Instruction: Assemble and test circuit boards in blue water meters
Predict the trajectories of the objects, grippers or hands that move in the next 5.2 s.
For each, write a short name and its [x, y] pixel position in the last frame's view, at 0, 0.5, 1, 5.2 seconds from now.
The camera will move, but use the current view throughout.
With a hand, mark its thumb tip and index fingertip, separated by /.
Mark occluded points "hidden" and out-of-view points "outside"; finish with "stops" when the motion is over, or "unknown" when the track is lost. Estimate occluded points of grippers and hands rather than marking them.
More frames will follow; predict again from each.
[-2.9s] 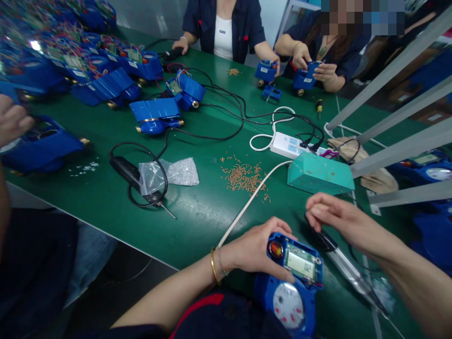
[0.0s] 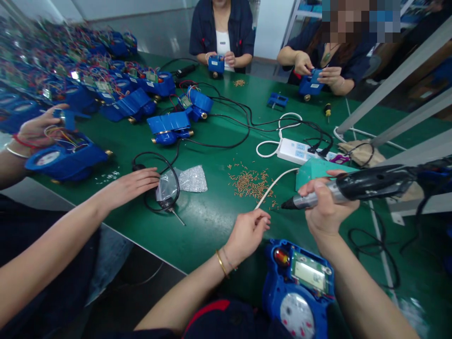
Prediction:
silver and black electric screwdriver: [353, 188] [401, 212] [423, 223] hidden
left hand: [267, 219]/[273, 221] [281, 222]/[280, 221] [282, 226]/[282, 228] [298, 307]/[275, 229]
right hand: [315, 182]/[329, 175] [394, 200]/[417, 178] [414, 206]/[441, 183] unknown

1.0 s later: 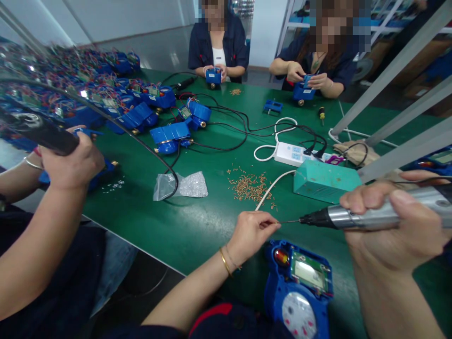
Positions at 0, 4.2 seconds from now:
left hand: [280, 227]/[280, 229] [297, 305]/[274, 231]

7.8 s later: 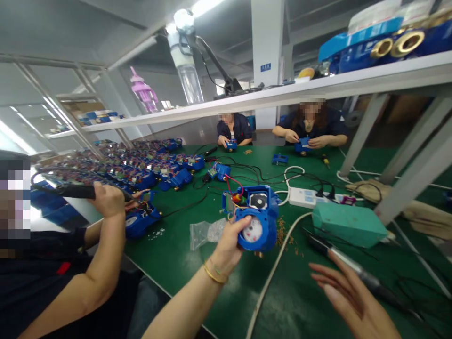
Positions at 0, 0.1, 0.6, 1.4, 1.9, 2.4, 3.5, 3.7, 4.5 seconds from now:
blue water meter with wired circuit board: [254, 221] [299, 263] outside outside [371, 337] outside outside outside outside
left hand: [254, 217]/[253, 214] [297, 259]/[291, 248] [317, 305]/[326, 325] [324, 283]/[322, 274] [324, 271]/[331, 268] [330, 267]/[336, 265] [334, 269]/[340, 265] [336, 269]/[342, 266] [355, 302]/[335, 254]
right hand: [330, 281]/[332, 253] [339, 283]/[345, 254] outside/[396, 322] [337, 268]/[331, 268] [334, 266]/[331, 263] [338, 270]/[333, 271] [345, 269]/[337, 270] [347, 271]/[338, 268] [352, 272]/[344, 268]

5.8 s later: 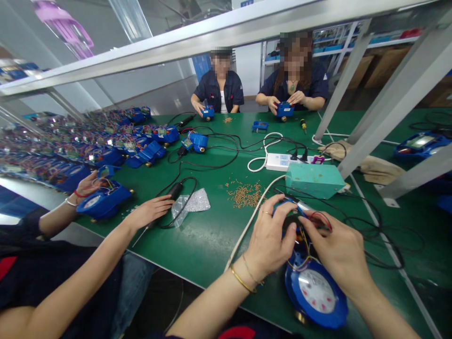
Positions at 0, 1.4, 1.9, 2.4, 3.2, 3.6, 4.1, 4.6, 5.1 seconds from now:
blue water meter with wired circuit board: [313, 275] hidden hidden [311, 258] [318, 264] [324, 272] [314, 268] stops
left hand: [293, 226]/[299, 207] [223, 204]/[219, 202] [222, 185]/[220, 183] [219, 183]/[215, 181] [305, 212]/[297, 216] [308, 214]/[296, 218] [299, 211]/[291, 217] [299, 220]/[294, 232] [309, 228]/[303, 232]

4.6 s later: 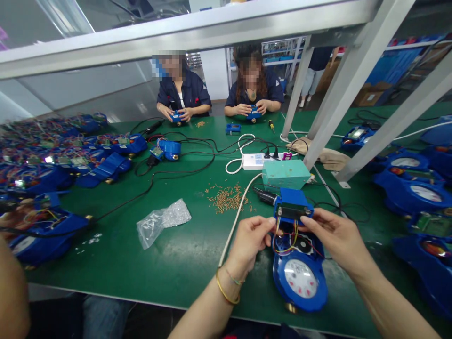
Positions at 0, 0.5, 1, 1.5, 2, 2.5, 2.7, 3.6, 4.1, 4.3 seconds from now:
left hand: [278, 217]/[276, 230] [288, 224]/[283, 228] [295, 226]/[286, 233] [289, 222]/[283, 228] [289, 222]/[284, 229] [295, 224]/[289, 230] stops
right hand: [299, 217]/[296, 215] [301, 222]/[302, 219] [303, 223]/[304, 219] [304, 223]/[306, 219] [306, 223]/[306, 220] [307, 224]/[307, 220] [307, 224]/[307, 220] [303, 219]/[308, 223] stops

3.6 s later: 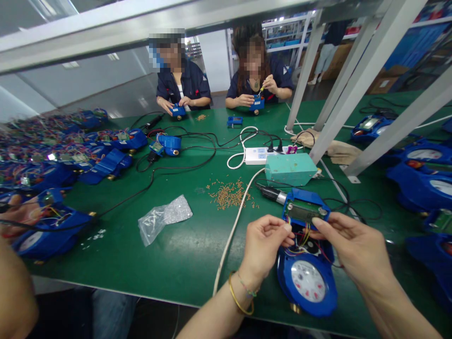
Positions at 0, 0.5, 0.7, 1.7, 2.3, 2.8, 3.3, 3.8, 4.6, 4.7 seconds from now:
left hand: [296, 224]/[290, 229] [297, 223]/[291, 228] [297, 223]/[291, 230] [296, 230]/[286, 190] [300, 233]/[293, 200] [288, 229]/[286, 202] [290, 228]/[286, 203] [284, 229]/[286, 203] [291, 231]/[285, 200] [291, 231]/[286, 200]
right hand: [309, 218]/[314, 222] [307, 218]/[312, 221] [307, 218]/[312, 219] [308, 216]/[305, 222] [327, 223]/[329, 216] [311, 235]/[303, 233] [307, 231]/[301, 230] [309, 229]/[308, 238] [307, 228]/[302, 237] [306, 229]/[302, 237]

